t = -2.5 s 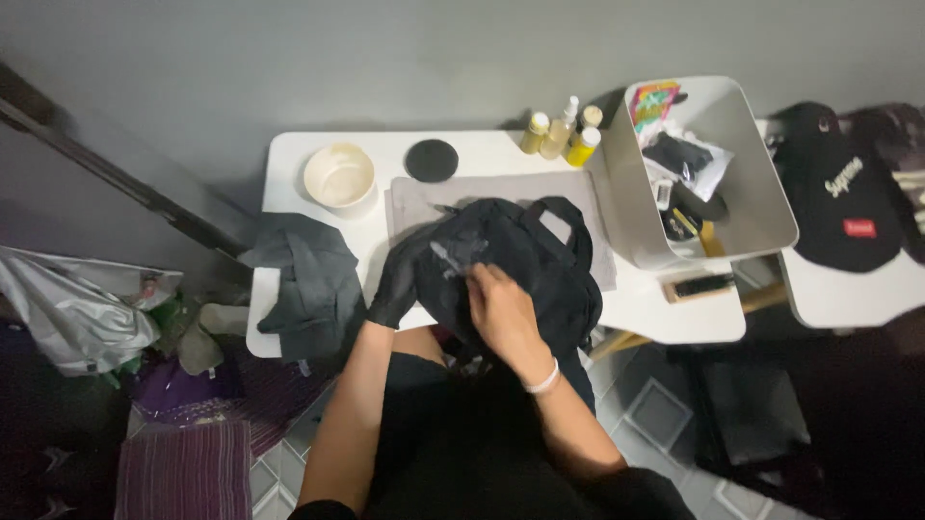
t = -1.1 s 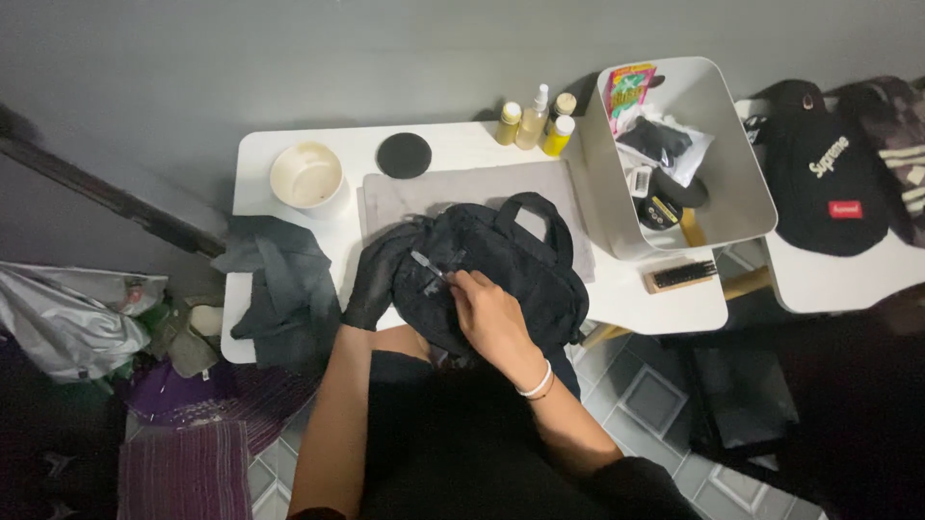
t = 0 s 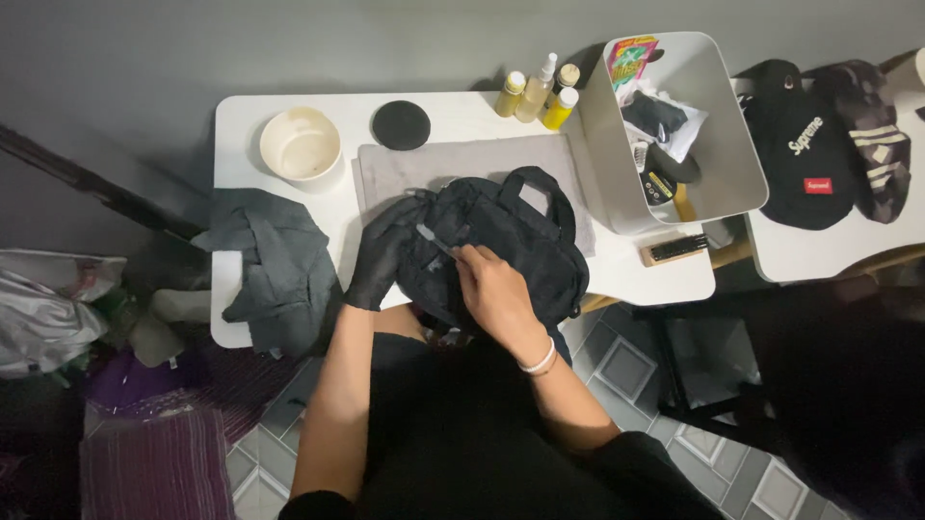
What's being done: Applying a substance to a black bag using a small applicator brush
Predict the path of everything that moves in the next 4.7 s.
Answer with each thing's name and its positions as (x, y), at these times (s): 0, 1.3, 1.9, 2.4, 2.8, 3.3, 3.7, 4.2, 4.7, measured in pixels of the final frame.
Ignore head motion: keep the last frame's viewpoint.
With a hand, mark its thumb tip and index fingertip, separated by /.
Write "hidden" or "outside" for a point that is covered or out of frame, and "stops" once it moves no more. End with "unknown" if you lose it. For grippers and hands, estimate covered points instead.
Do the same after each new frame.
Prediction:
clear toothbrush applicator: (449, 251) (455, 248) (446, 246) (439, 246) (451, 241) (456, 245) (480, 226) (499, 225) (465, 218)
left hand: (412, 227)/(420, 198) (409, 228)/(415, 197) (406, 228)/(414, 201) (409, 223)/(416, 197) (407, 222)/(414, 198) (409, 227)/(417, 198) (411, 219)/(420, 198) (429, 208)/(432, 201) (420, 205)/(426, 203)
right hand: (460, 264)/(455, 259) (466, 260)/(459, 254) (457, 262)/(452, 254) (454, 258)/(447, 252) (466, 254)/(459, 249) (476, 250)/(469, 244) (489, 244)/(484, 233) (510, 242)/(505, 229) (479, 231)/(472, 221)

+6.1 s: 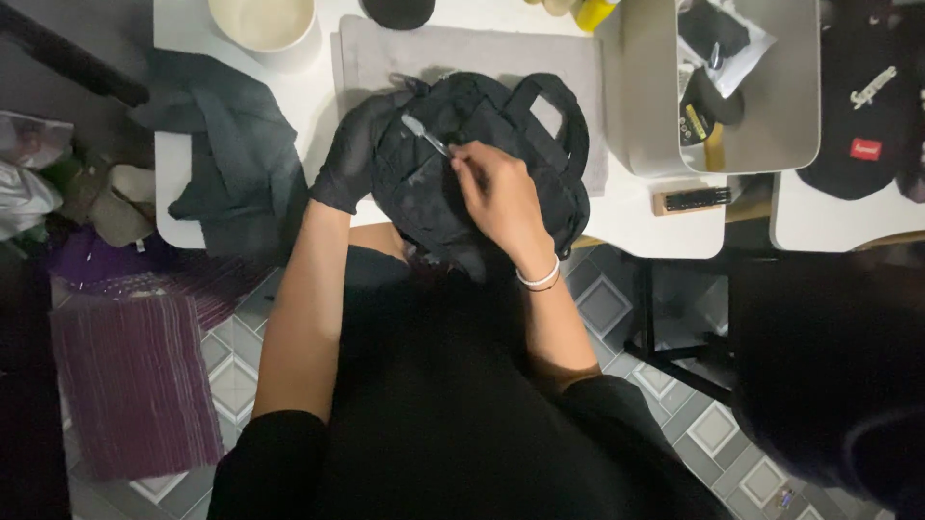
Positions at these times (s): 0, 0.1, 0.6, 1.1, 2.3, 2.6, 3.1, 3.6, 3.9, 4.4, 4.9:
clear toothbrush applicator: (444, 150) (452, 143) (423, 166) (462, 154) (492, 117) (465, 133) (479, 121) (474, 140) (506, 136) (491, 159) (467, 194)
left hand: (401, 100)/(421, 99) (396, 106)/(416, 102) (392, 101)/(413, 94) (409, 117)/(419, 97) (403, 118)/(414, 96) stops
right hand: (464, 159)/(458, 155) (460, 160)/(454, 158) (446, 177)/(442, 175) (468, 178)/(460, 167) (498, 138)/(492, 130) (485, 141)/(481, 137) (485, 140)/(477, 136) (496, 145)/(490, 146) (510, 155)/(505, 149) (505, 170)/(500, 163) (482, 202)/(479, 200)

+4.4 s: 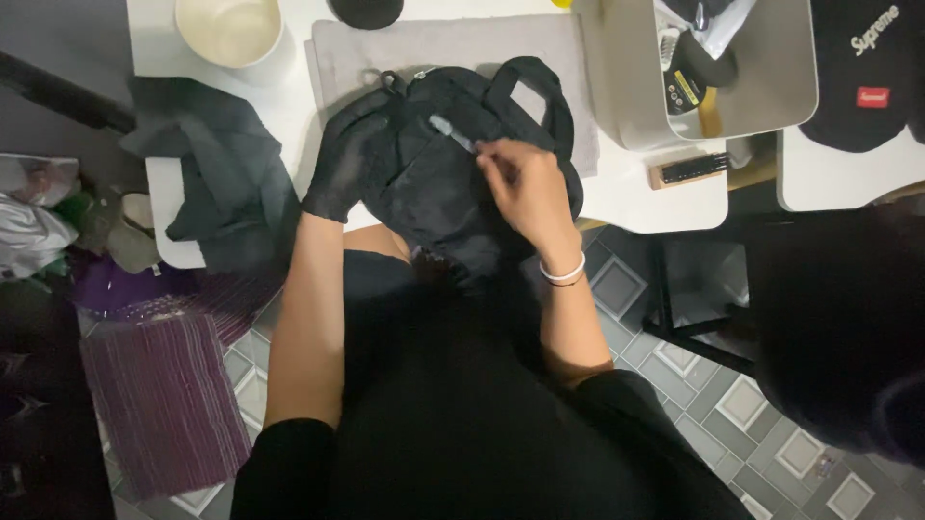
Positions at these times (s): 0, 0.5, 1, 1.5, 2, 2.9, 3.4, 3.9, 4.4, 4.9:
clear toothbrush applicator: (471, 146) (451, 183) (469, 173) (420, 151) (315, 117) (310, 133) stops
round black sponge pad: (366, 7) (366, 7) (366, 7) (366, 7) (366, 7) (392, 20) (423, 149) (408, 159) stops
left hand: (381, 118)/(389, 96) (382, 120)/(393, 101) (377, 111)/(395, 101) (418, 163)/(415, 150) (319, 113)/(317, 147) (377, 156)/(362, 165) (374, 139)/(381, 122) (383, 142)/(382, 115) (372, 142)/(382, 120) (358, 136)/(379, 118)
right hand: (487, 155)/(480, 149) (466, 191)/(463, 189) (471, 195)/(464, 188) (449, 177)/(438, 153) (375, 35)/(379, 34) (402, 31)/(406, 14) (438, 161)/(406, 133) (397, 188)/(393, 144) (392, 183)/(387, 148) (395, 164)/(397, 122)

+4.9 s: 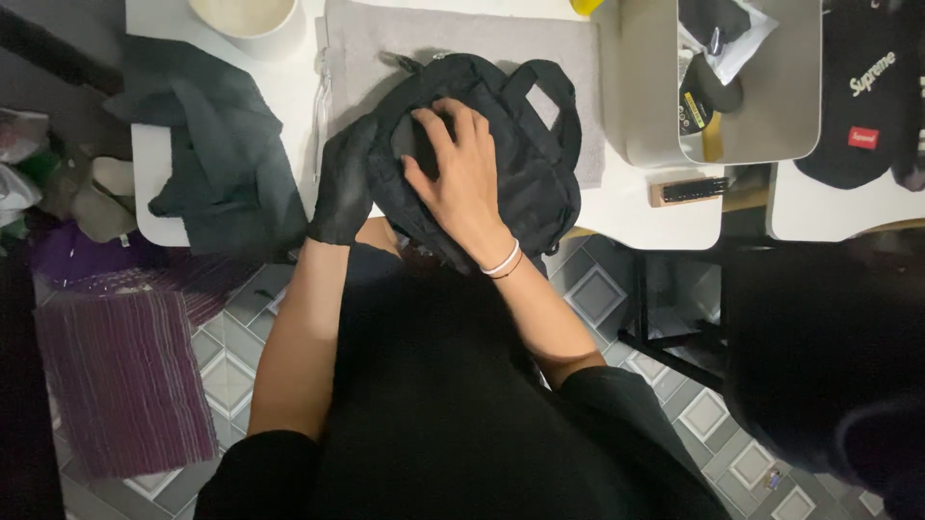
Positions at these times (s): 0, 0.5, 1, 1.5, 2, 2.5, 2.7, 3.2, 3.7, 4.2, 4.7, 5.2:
round black sponge pad: (426, 144) (470, 123) (463, 128) (427, 147) (421, 164) (434, 146) (450, 134) (502, 127) (484, 112) (455, 119) (409, 153) (438, 156)
left hand: (372, 120)/(395, 103) (370, 123)/(395, 108) (370, 120)/(392, 110) (375, 116)/(389, 124) (373, 118)/(395, 106) (371, 119)/(391, 109) (372, 119)/(392, 106) (375, 116)/(396, 111) (376, 119)/(394, 109) (382, 123)/(390, 115) (380, 117)/(387, 107) (388, 118)/(386, 107)
right hand: (408, 154)/(417, 111) (445, 131)/(496, 93) (451, 119)/(452, 103) (437, 168)/(411, 154) (430, 192)/(412, 172) (405, 187)/(422, 100) (413, 172)/(451, 113) (484, 139)/(495, 116) (474, 112)/(481, 100) (434, 116)/(431, 104) (396, 150)/(396, 137) (424, 154)/(425, 146)

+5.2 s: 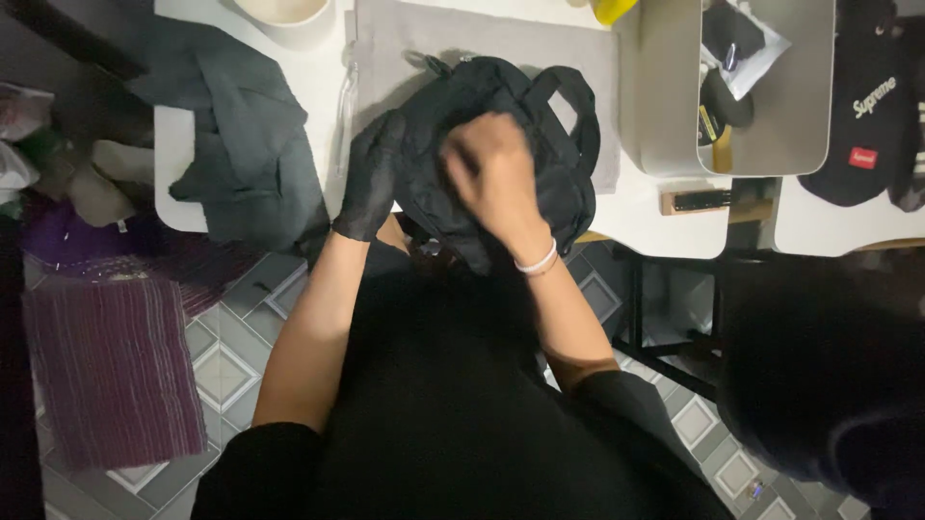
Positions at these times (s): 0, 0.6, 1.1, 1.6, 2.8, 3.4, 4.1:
round black sponge pad: (461, 155) (460, 152) (456, 150) (487, 126) (426, 165) outside (419, 15)
left hand: (407, 117)/(404, 106) (414, 124)/(410, 101) (415, 119)/(415, 105) (396, 118)/(408, 104) (411, 123)/(411, 111) (391, 119)/(408, 107) (401, 136)/(413, 123)
right hand: (448, 152)/(449, 145) (442, 151)/(445, 143) (441, 137)/(444, 133) (464, 124)/(469, 119) (405, 169)/(402, 163) (404, 15)/outside (326, 93)/(363, 77)

